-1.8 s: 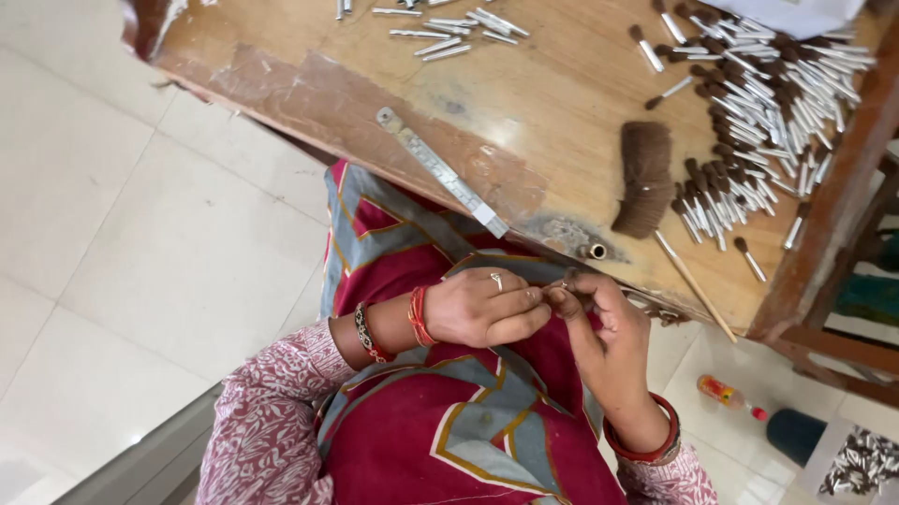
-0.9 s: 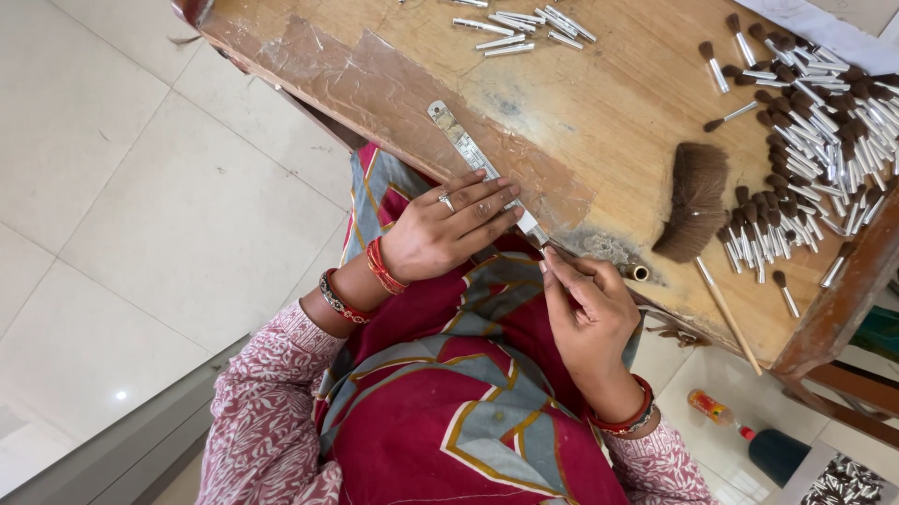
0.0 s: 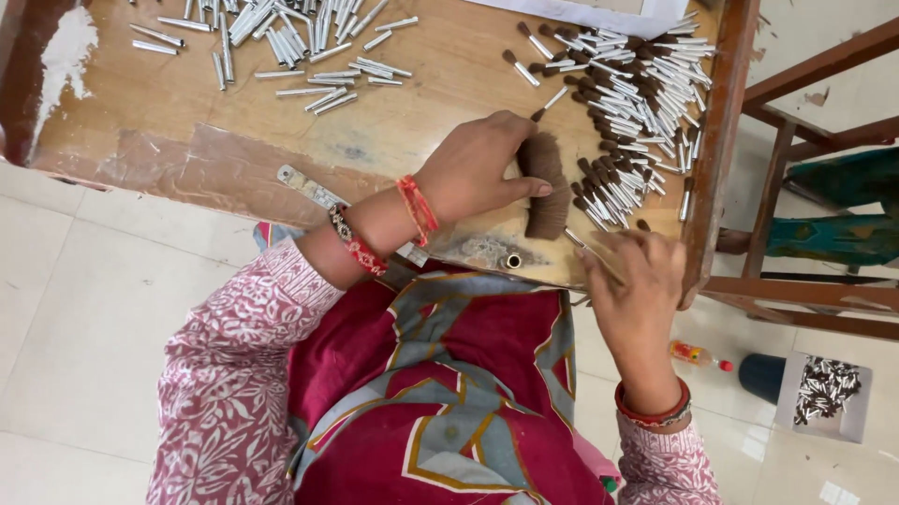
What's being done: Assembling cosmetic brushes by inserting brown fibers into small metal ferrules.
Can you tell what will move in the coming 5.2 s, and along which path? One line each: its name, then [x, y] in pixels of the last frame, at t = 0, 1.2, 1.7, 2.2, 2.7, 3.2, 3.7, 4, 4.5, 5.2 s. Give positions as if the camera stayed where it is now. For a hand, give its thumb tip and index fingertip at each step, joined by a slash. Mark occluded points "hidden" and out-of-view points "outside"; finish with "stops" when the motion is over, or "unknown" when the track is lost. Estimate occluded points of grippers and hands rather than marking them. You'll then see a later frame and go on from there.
small brass shaping cup: [514, 261] [514, 261] [514, 261] [514, 261] [514, 261] [514, 261] [514, 261] [517, 271] [518, 273] [525, 278]
small tuft of brown fibers: hidden hidden [538, 270] [531, 267] [518, 300] [533, 325] [547, 303] [530, 276] [522, 273] [522, 279]
left hand: [543, 191]/[529, 138] [537, 243]/[575, 158] [538, 240]/[580, 165] [528, 224]/[533, 146] [507, 311]/[510, 290] [511, 319]/[513, 318] [480, 297]/[480, 287] [499, 279]/[509, 258] [498, 282]/[509, 265] [498, 294]/[498, 240]
right hand: [592, 253]/[603, 232] [546, 275]/[550, 268] [549, 277]/[550, 268] [548, 282]/[539, 265] [535, 304]/[532, 295] [514, 334]/[528, 302] [546, 305]/[552, 297] [545, 279]/[540, 271] [526, 285]/[527, 262] [515, 299]/[543, 252]

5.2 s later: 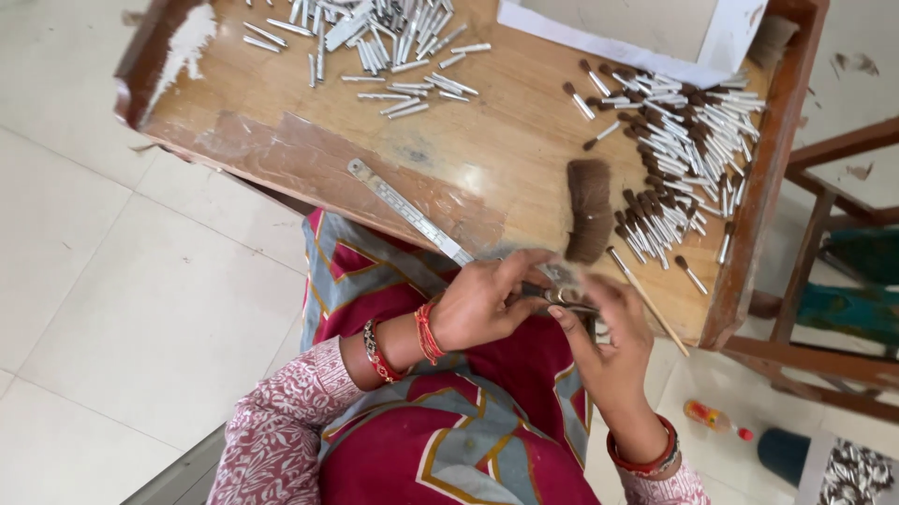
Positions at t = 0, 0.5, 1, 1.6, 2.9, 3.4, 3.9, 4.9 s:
small brass shaping cup: [566, 295] [565, 280] [566, 284] [561, 265] [569, 280] stops
small tuft of brown fibers: [566, 293] [565, 279] [566, 283] [561, 263] [569, 278] [569, 279] [566, 282] [571, 322]
left hand: [540, 304]/[549, 252] [453, 118]/[449, 115] [462, 106]/[460, 90] [534, 292]/[522, 254] [570, 295]/[562, 267] [553, 291]/[557, 272] [559, 297]/[555, 275] [553, 318]/[555, 325]
right hand: [556, 311]/[590, 270] [560, 284]/[570, 271] [557, 292]/[564, 278] [549, 273]/[561, 256] [571, 298]/[572, 272] [565, 293]/[578, 265] [573, 282]/[575, 275] [591, 323]/[587, 312]

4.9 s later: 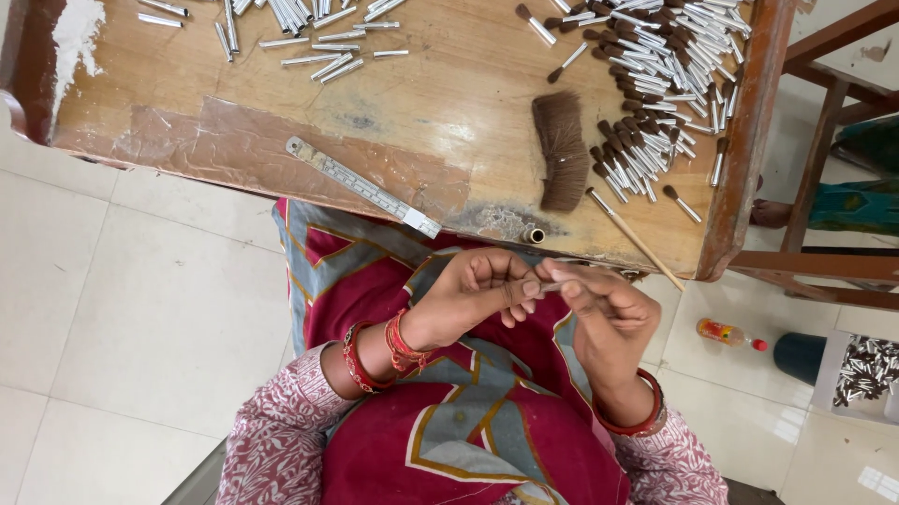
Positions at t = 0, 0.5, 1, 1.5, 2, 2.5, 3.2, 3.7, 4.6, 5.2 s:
small tuft of brown fibers: [549, 288] [544, 301] [524, 291] [531, 278] [537, 266] [548, 291] [541, 282] [541, 286] stops
silver metal ferrule: hidden hidden hidden hidden [518, 260] [541, 288] [535, 277] [536, 282] stops
left hand: [530, 286]/[533, 293] [522, 296]/[518, 295] [513, 295]/[513, 297] [407, 50]/[412, 43] [512, 256]/[524, 238] [524, 270]/[526, 270] [517, 266]/[515, 259] [519, 273]/[519, 268] [522, 279]/[520, 266] [522, 282]/[524, 271]
right hand: [570, 287]/[565, 275] [530, 314]/[537, 276] [541, 300]/[536, 286] [561, 292]/[559, 279] [563, 273]/[562, 261] [556, 290]/[560, 281] [546, 286]/[550, 267] [550, 295]/[549, 269] stops

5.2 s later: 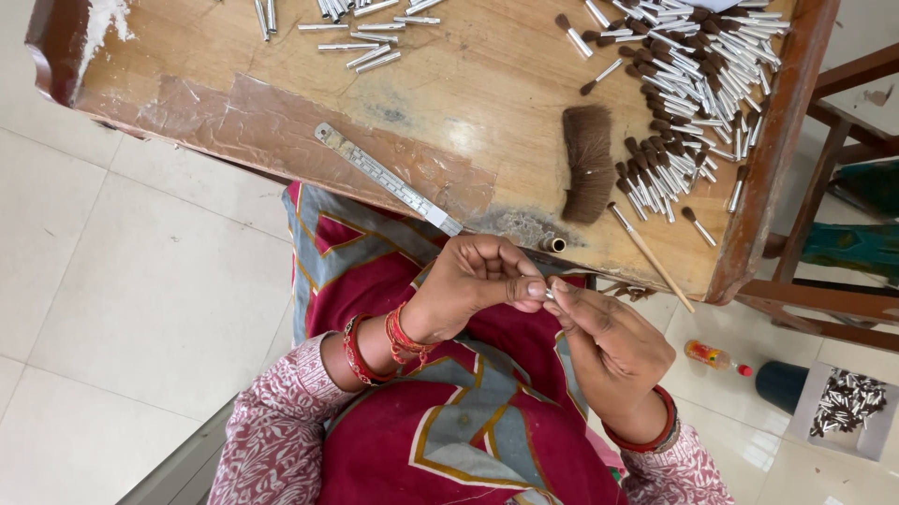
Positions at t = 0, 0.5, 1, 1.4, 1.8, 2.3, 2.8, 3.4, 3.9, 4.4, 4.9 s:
silver metal ferrule: [546, 292] [541, 281] [549, 284] [540, 277] [516, 237] [510, 229] [525, 243] [529, 249] [548, 279] [546, 293] [553, 287]
thin wooden stick with metal tip: [652, 258] [652, 258] [652, 258] [652, 258] [644, 268] [614, 292] [580, 300] [636, 255] [646, 269] stops
left hand: [530, 287]/[532, 277] [519, 273]/[521, 266] [522, 280]/[528, 266] [527, 286]/[537, 267] [501, 243]/[508, 231] [499, 231]/[502, 220] [513, 246]/[511, 232] [520, 257]/[529, 238] [536, 292]/[546, 282] [534, 306]/[544, 292] [538, 305]/[549, 276]
right hand: [561, 306]/[560, 283] [546, 324]/[584, 275] [550, 324]/[587, 276] [547, 295]/[546, 294] [636, 277]/[656, 262] [605, 288]/[608, 269] [563, 298]/[562, 278] [627, 246]/[632, 236] [559, 286]/[561, 272] [561, 291]/[562, 283] [560, 288]/[564, 271]

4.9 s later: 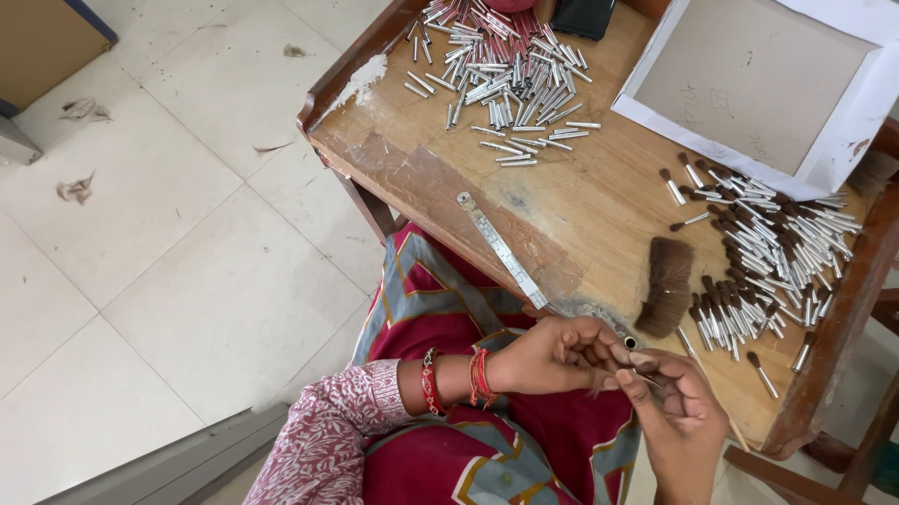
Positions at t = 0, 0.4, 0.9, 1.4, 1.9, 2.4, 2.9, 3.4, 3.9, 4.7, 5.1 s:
silver metal ferrule: [627, 372] [619, 391] [636, 370] [586, 355] [590, 363] [589, 359] [590, 377] [588, 383] [564, 359] [554, 326] [553, 331]
left hand: [610, 383]/[625, 361] [595, 406]/[612, 404] [565, 431]/[582, 406] [582, 344]/[585, 347] [585, 352]/[586, 358] [580, 363]/[588, 350] [575, 384]/[590, 376] [577, 393]/[585, 383] [552, 363]/[558, 351] [530, 294]/[533, 275] [528, 297]/[532, 278]
right hand: [632, 376]/[639, 362] [637, 381]/[632, 376] [635, 385]/[638, 366] [603, 388]/[614, 375] [608, 390]/[619, 391] [596, 402]/[599, 381] [603, 380]/[599, 361] [598, 375]/[599, 375] [563, 377]/[577, 361] [558, 344]/[561, 327] [555, 347]/[559, 334]

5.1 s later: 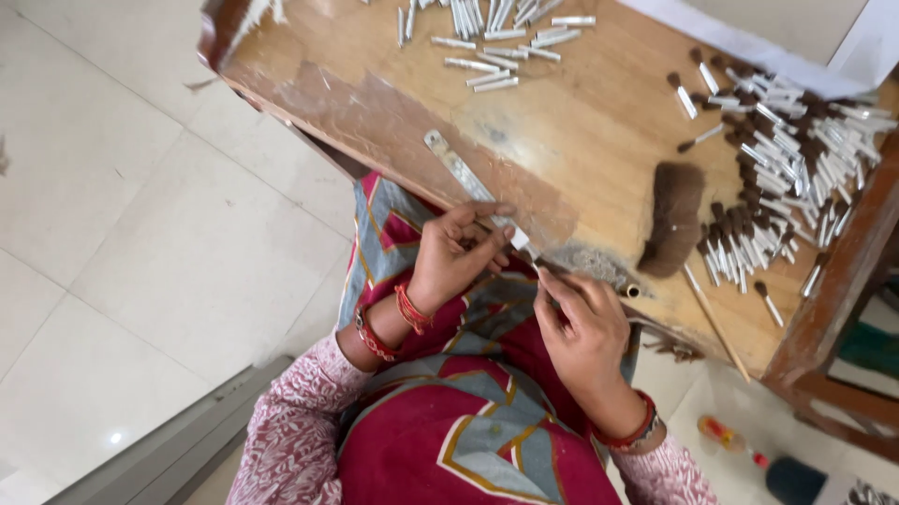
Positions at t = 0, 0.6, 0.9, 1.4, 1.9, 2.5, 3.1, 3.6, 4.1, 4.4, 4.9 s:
wide bundle of brown fibers: [674, 219] [674, 219] [674, 219] [674, 219] [674, 219] [664, 235] [666, 230] [673, 240] [675, 239] [680, 229] [654, 235]
left hand: [509, 233]/[512, 210] [501, 235]/[499, 208] [500, 249]/[505, 209] [542, 208]/[544, 188] [633, 206]/[636, 188] [683, 209]/[684, 190] [688, 193]/[687, 181] [657, 214]/[645, 173] [647, 258]/[639, 198] [637, 309]/[639, 237] [640, 256]/[692, 182]
right hand: [541, 286]/[545, 273] [751, 274]/[772, 261] [636, 299]/[663, 273] [663, 294]/[679, 279] [695, 305]/[702, 289] [738, 315]/[728, 248] [648, 301]/[657, 278] [753, 293]/[758, 216] [765, 318]/[733, 222] [724, 334]/[713, 242] [658, 324]/[635, 290]

